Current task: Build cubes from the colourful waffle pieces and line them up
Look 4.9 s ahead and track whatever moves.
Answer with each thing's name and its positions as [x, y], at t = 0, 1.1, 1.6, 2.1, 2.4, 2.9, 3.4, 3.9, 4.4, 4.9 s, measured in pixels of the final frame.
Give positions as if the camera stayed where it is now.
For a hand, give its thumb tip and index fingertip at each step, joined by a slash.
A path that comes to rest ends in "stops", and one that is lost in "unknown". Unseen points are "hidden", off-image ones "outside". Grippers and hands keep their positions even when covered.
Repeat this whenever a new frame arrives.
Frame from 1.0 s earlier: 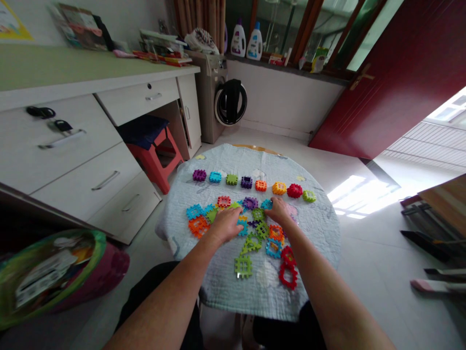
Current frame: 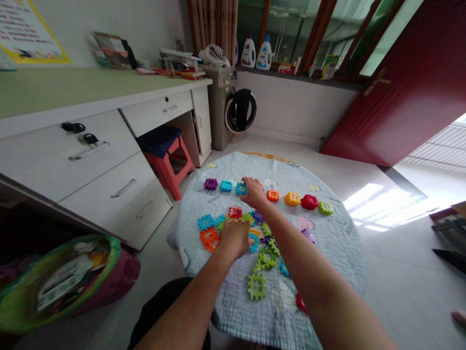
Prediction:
blue waffle piece: [241, 190] [227, 184] stops
solid green waffle piece: hidden hidden [230, 230] [230, 230] [235, 232] [250, 236] [250, 236] [253, 237] stops
left hand: [250, 239]/[250, 229] [241, 239]/[243, 228] [204, 221]/[210, 214] [228, 236]/[230, 222] [227, 229]/[233, 225] [233, 233]/[236, 223] [247, 240]/[246, 227] [246, 244]/[252, 226] [247, 241]/[249, 224] [248, 240]/[252, 223]
right hand: [242, 196]/[241, 181] [258, 201]/[257, 188] [287, 274]/[278, 257] [283, 261]/[278, 251] [284, 261]/[279, 251] [289, 257]/[285, 247] [299, 248]/[297, 240] [296, 248]/[293, 241] [265, 250]/[263, 235] [278, 240]/[271, 229]

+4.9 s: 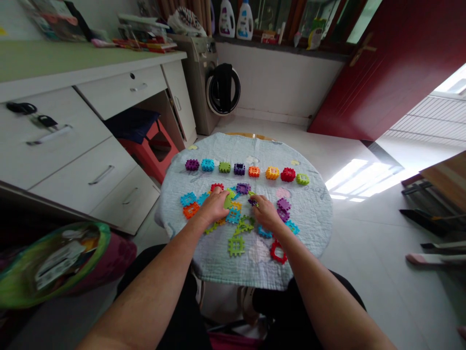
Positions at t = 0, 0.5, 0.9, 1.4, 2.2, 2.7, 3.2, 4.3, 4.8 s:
solid green waffle piece: [229, 202] [231, 205] [238, 208] [242, 214] [243, 210] [244, 209] [246, 207] stops
green lattice waffle piece: [252, 197] [247, 206] [248, 206] [249, 205] [255, 195] [257, 192] [258, 192] [250, 202] [249, 206]
left hand: [227, 210]/[231, 196] [229, 212]/[235, 195] [237, 215]/[242, 199] [243, 224]/[248, 209] [244, 220]/[251, 206] [247, 218]/[252, 202] [251, 217]/[251, 201] [250, 204]/[248, 201] [249, 204]/[250, 200]
right hand: [255, 208]/[249, 199] [252, 209]/[250, 202] [247, 211]/[252, 199] [249, 207]/[250, 206] [252, 196]/[254, 197] [254, 192]/[257, 193] [257, 192]/[258, 192] [251, 205]/[246, 194] [248, 211]/[242, 189]

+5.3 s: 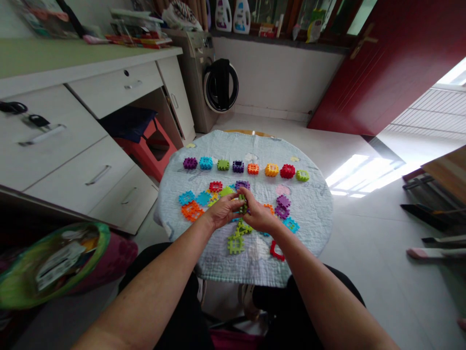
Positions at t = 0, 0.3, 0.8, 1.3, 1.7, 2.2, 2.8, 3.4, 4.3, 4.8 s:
solid green waffle piece: [243, 203] [243, 203] [244, 202] [231, 182] [224, 162] stops
green lattice waffle piece: [245, 204] [245, 204] [248, 205] [254, 203] [255, 203] [256, 202] [255, 205] [255, 206] [271, 194] [291, 191]
left hand: [246, 202]/[244, 196] [247, 204]/[245, 195] [246, 202]/[245, 196] [238, 191]/[233, 180] [217, 169]/[224, 160] [221, 169]/[227, 162] [221, 169]/[228, 151] [234, 226]/[237, 211] [242, 229]/[249, 217] [241, 212]/[244, 211]
right hand: [245, 214]/[237, 189] [246, 212]/[236, 191] [241, 213]/[239, 195] [247, 208]/[248, 183] [251, 208]/[248, 188] [253, 207]/[249, 187] [259, 201]/[258, 182] [255, 212]/[253, 203] [275, 203]/[271, 187] [292, 197]/[290, 184]

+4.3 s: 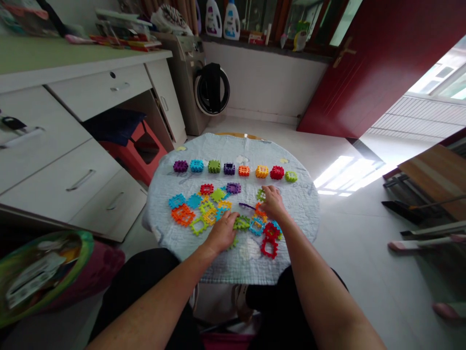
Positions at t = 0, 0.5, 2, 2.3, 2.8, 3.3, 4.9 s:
green lattice waffle piece: [261, 194] [280, 191] [290, 175] [290, 174] [291, 174] [291, 174] hidden
left hand: [233, 230]/[240, 218] [232, 214]/[235, 212] [221, 216]/[233, 207] [223, 216]/[233, 208] [219, 215]/[229, 206] [223, 220]/[233, 212] [228, 220]/[235, 212]
right hand: [265, 203]/[261, 188] [281, 197]/[280, 185] [292, 179]/[289, 171] [293, 180]/[289, 169] [281, 192]/[279, 180] [253, 227]/[246, 216] unknown

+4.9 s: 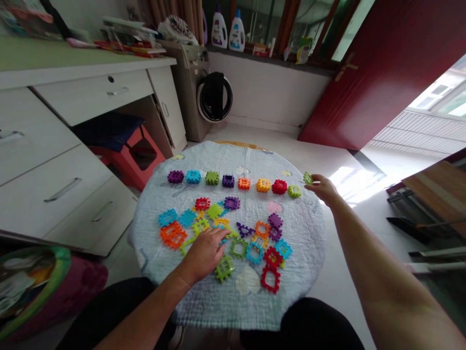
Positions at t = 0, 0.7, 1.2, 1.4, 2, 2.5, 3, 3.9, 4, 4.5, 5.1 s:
left hand: [223, 245]/[232, 234] [219, 252]/[227, 239] [218, 253]/[226, 240] [216, 253]/[225, 240] [214, 237]/[220, 228] [207, 183]/[212, 166] [210, 180]/[212, 170] [211, 180]/[213, 168] [211, 180]/[214, 169] stops

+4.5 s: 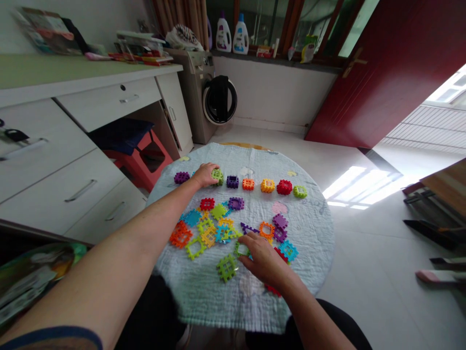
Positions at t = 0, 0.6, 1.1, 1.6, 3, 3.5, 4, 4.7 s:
green open-frame waffle piece: [242, 249] [242, 249] [242, 249] [242, 249] [249, 237] [251, 237] [249, 237] [240, 249]
green window waffle piece: [227, 268] [227, 268] [227, 268] [227, 268] [227, 268] [231, 269] [236, 258] [235, 253]
left hand: [217, 181]/[220, 170] [216, 184]/[220, 172] [214, 184]/[221, 170] [206, 190]/[209, 177] [219, 253]/[220, 253] [230, 288]/[229, 261] [230, 269]/[238, 247] [213, 234]/[223, 221]
right hand: [243, 258]/[237, 246] [243, 258]/[237, 247] [243, 258]/[237, 247] [247, 261]/[240, 251] [254, 239]/[248, 232] [257, 236]/[254, 230] [254, 246]/[254, 230] [234, 265]/[239, 248]

